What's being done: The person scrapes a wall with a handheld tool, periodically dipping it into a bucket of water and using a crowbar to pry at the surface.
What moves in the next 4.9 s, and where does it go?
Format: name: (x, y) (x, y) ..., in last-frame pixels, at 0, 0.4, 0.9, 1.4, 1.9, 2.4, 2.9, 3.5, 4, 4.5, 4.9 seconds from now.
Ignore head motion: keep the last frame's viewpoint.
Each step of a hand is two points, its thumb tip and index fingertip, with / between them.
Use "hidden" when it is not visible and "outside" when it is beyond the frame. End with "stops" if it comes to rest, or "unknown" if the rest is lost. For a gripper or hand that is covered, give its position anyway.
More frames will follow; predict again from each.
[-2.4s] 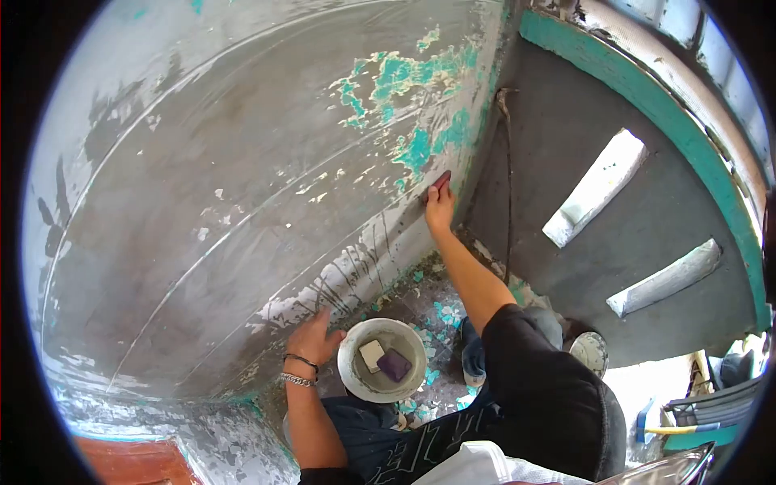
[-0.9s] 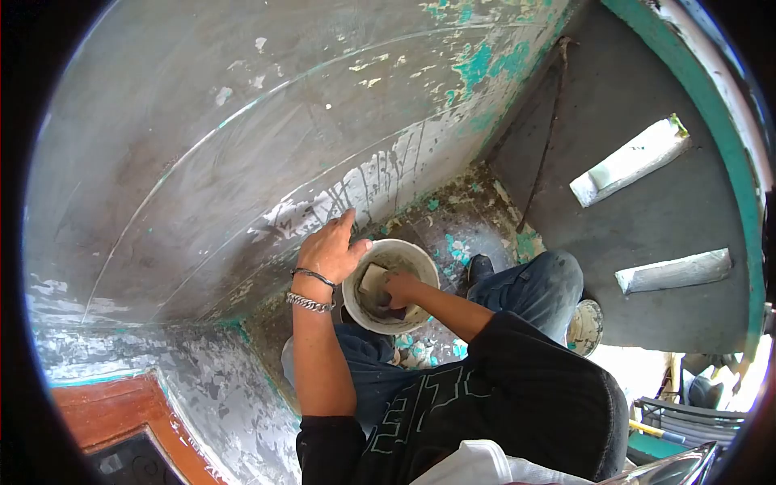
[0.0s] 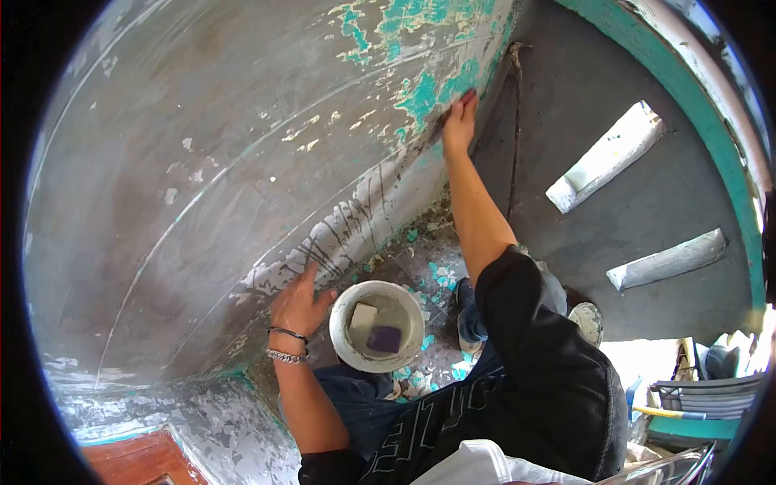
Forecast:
purple and red sanding block: (464, 101) (479, 80) (466, 120) (465, 110) (478, 83) (437, 159) (449, 138) (403, 149) (403, 105) (389, 56) (368, 32)
left hand: (332, 293)/(312, 263) (335, 293)/(317, 262) (298, 259)/(278, 241) (273, 225)/(220, 213) (281, 228)/(220, 215) (289, 232)/(225, 216) (287, 232)/(224, 217) (293, 230)/(221, 219) (292, 233)/(220, 221) (295, 235)/(223, 218) (298, 233)/(224, 218)
right hand: (450, 100)/(468, 89) (462, 79)/(483, 72) (456, 111)/(474, 108) (459, 96)/(472, 94) (467, 70)/(487, 66) (427, 153)/(445, 145) (435, 137)/(453, 129) (397, 149)/(420, 130) (404, 108)/(431, 80) (395, 74)/(403, 42) (386, 52)/(402, 11)

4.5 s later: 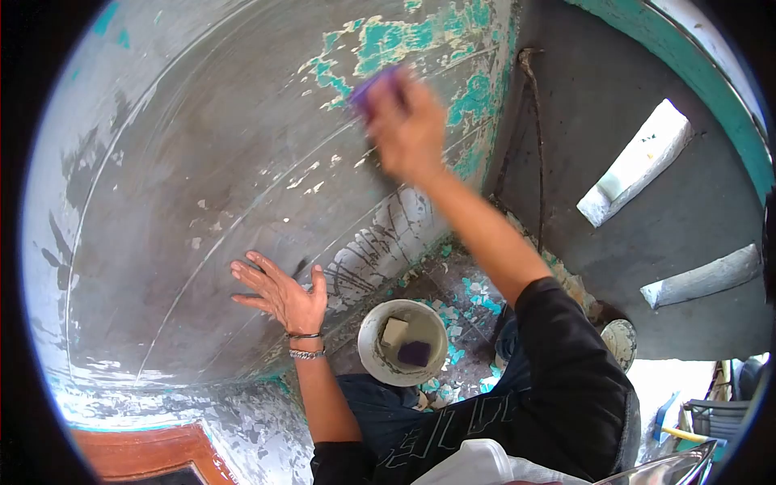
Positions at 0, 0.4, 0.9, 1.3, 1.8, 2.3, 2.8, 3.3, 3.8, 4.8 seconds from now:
purple and red sanding block: (377, 93) (348, 75) (341, 28) (389, 178) (427, 290) hidden hidden hidden hidden (391, 259)
left hand: (315, 264)/(246, 253) (317, 262)/(247, 253) (315, 259)/(246, 253) (333, 263)/(269, 247) (355, 307)/(307, 272) (249, 234)/(199, 169) (369, 127)/(374, 58) (358, 164)/(365, 97) (228, 204)/(205, 149) (219, 191)/(168, 161)
right hand: (386, 110)/(388, 77) (371, 92)/(376, 48) (369, 49)/(365, 19) (390, 193)/(397, 156) (429, 286)/(416, 286) (405, 321)/(408, 313) (413, 320)/(415, 315) (420, 326)/(420, 314) (424, 319)/(424, 298) (381, 281)/(385, 235)

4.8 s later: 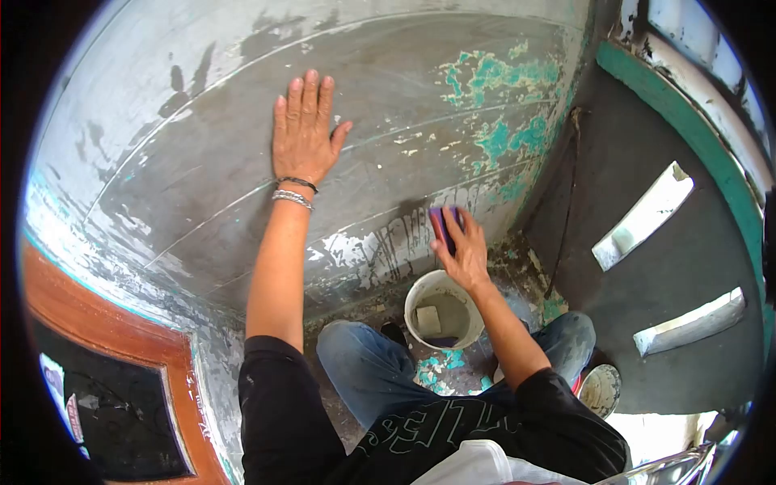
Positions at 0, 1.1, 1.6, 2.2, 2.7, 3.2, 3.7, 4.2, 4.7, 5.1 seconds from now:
purple and red sanding block: (446, 227) (519, 66) (567, 43) (554, 102) (542, 142) (548, 125) (560, 134) (619, 61) (709, 219) (569, 218)
left hand: (345, 120)/(326, 77) (348, 188)/(308, 166) (351, 184)/(307, 165) (353, 184)/(307, 163) (355, 183)/(307, 163) (353, 183)/(307, 163) (348, 183)/(306, 165) (354, 182)/(309, 164) (354, 181)/(307, 163) (404, 221)/(385, 194)
right hand: (433, 242)/(447, 207) (496, 74)/(526, 58) (552, 55)/(573, 45) (554, 47)/(574, 40) (531, 142)/(546, 142) (536, 126)/(552, 123) (558, 144)/(569, 124) (634, 84)/(627, 60) (702, 234)/(707, 207) (563, 229)/(573, 212)

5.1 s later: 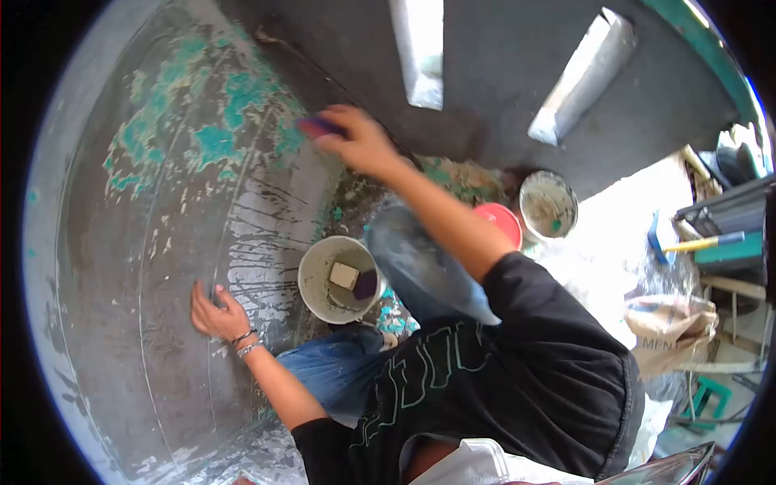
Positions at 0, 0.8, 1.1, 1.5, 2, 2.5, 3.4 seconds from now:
purple and red sanding block: (320, 127) (235, 276) (237, 279) (246, 218) (273, 154) (267, 172) (261, 175)
metal crowbar: (339, 90) (339, 90) (339, 90) (339, 90) (339, 90) (339, 90) (481, 95)
left hand: (220, 283)/(194, 281) (228, 284)/(230, 276) (230, 288)/(229, 280) (238, 226)/(237, 216) (265, 159)/(269, 154) (262, 176)/(267, 170) (253, 180)/(256, 172)
right hand: (322, 145)/(323, 117) (442, 218)/(444, 202) (478, 237)/(485, 226) (495, 220)/(503, 215) (485, 198)/(489, 189) (378, 103)/(384, 87) (462, 77)/(458, 93)

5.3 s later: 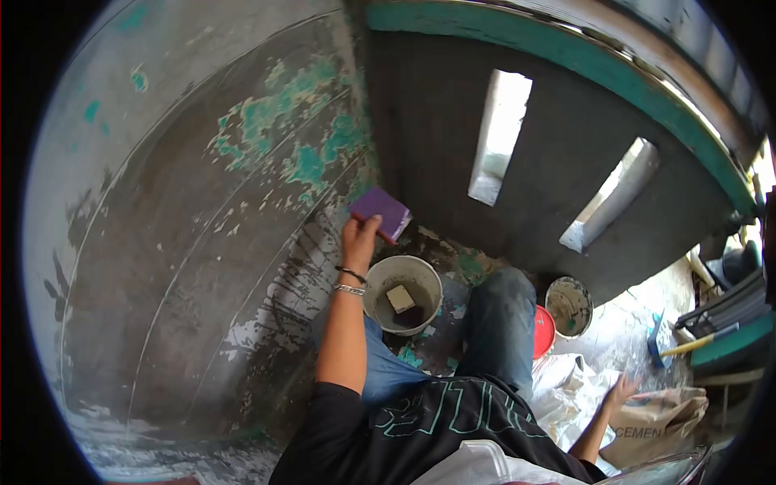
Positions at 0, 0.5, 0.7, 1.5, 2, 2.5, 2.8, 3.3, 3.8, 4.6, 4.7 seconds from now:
purple and red sanding block: (380, 213) (368, 243) (369, 273) (378, 258) (383, 248) (372, 171) (368, 170) (369, 190) (373, 213) (360, 199) (372, 215)
left hand: (375, 215)/(379, 214) (382, 251)/(367, 254) (369, 266)/(351, 264) (336, 248)/(319, 238) (342, 254)/(325, 241) (356, 258)/(343, 239) (362, 257)/(348, 240) (349, 269)/(339, 251) (352, 267)/(339, 253) (361, 262)/(350, 246) (360, 264)/(349, 246)
right hand: (619, 375)/(634, 375) (366, 274)/(378, 233) (370, 288)/(372, 267) (398, 318)/(401, 311) (386, 250)/(384, 249) (365, 181)/(379, 181) (359, 177)/(375, 171) (361, 191)/(375, 188) (368, 210)/(374, 213) (360, 197)/(373, 196) (365, 206)/(372, 211)

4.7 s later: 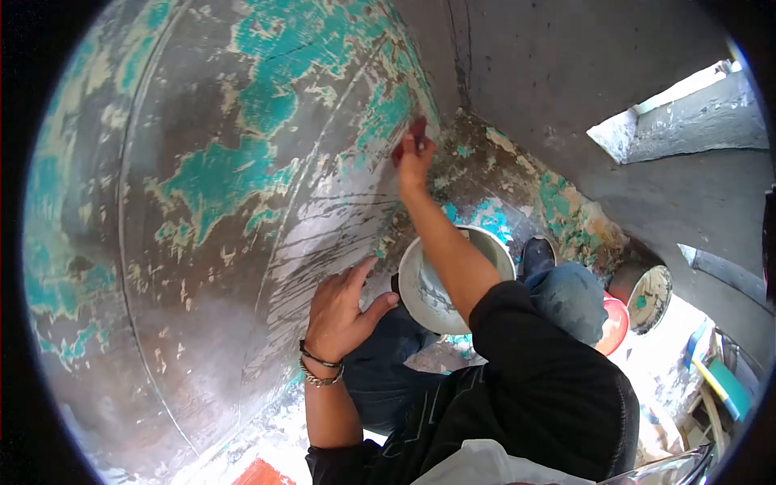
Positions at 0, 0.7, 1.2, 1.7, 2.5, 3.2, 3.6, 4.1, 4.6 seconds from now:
purple and red sanding block: (412, 137) (405, 97) (352, 24) (403, 90) outside (344, 67) hidden hidden hidden
left hand: (390, 296)/(370, 256) (381, 310)/(360, 275) (382, 316)/(356, 280) (386, 319)/(359, 276) (383, 327)/(357, 288) (389, 327)/(359, 282) (377, 324)/(350, 283) (387, 332)/(358, 295) (383, 361)/(355, 324)
right hand: (399, 128)/(412, 126) (386, 104)/(407, 92) (324, 54)/(378, 8) (394, 73)/(410, 83) outside (312, 50)/(355, 4) unknown

